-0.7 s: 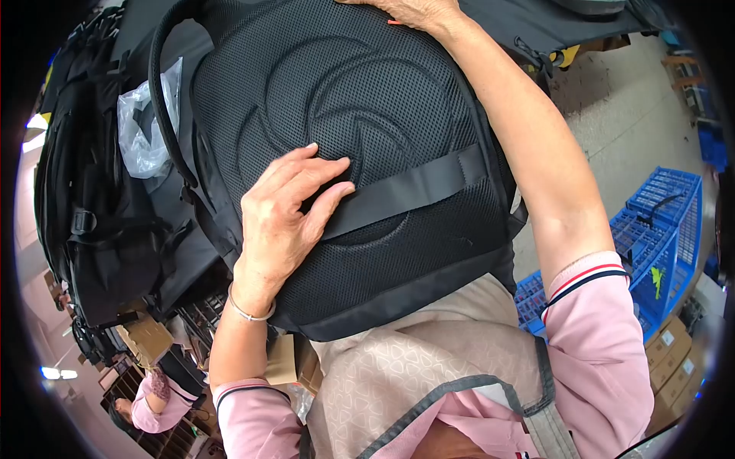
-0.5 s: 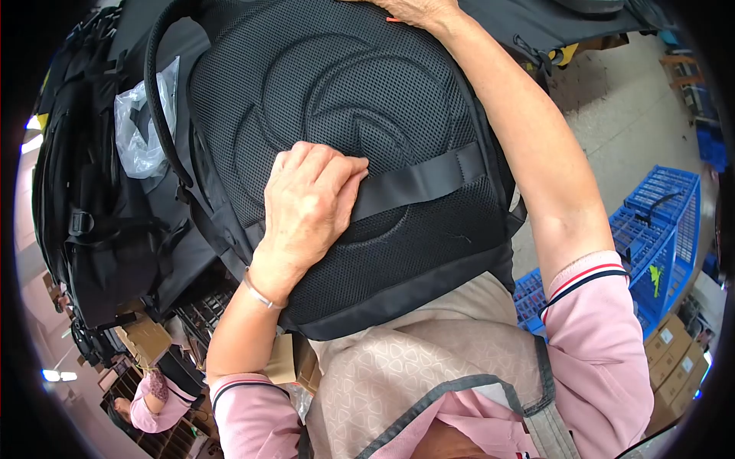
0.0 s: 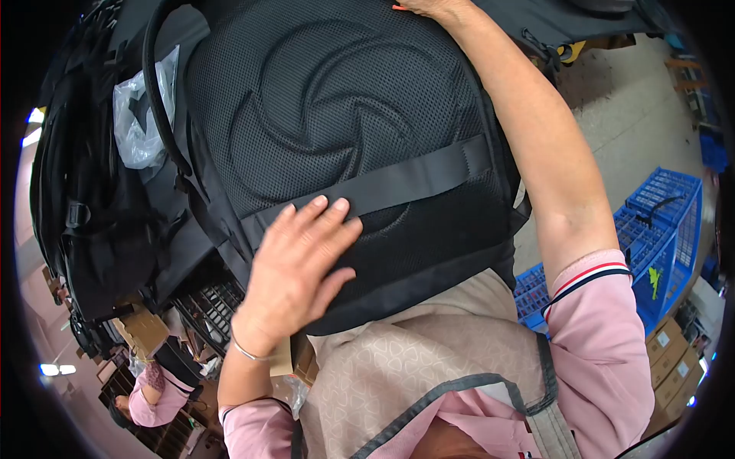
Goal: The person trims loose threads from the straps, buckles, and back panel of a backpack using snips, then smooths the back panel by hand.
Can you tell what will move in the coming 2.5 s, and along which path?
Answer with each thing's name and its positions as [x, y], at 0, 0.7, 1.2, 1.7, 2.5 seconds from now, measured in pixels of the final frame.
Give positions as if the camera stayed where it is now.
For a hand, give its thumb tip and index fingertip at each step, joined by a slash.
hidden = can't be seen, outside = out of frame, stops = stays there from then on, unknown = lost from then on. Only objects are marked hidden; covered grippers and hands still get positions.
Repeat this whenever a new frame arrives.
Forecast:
left hand: [342, 275]/[353, 222] [335, 251]/[342, 212] [345, 250]/[342, 209] [295, 192]/[288, 150] [354, 117]/[352, 74]

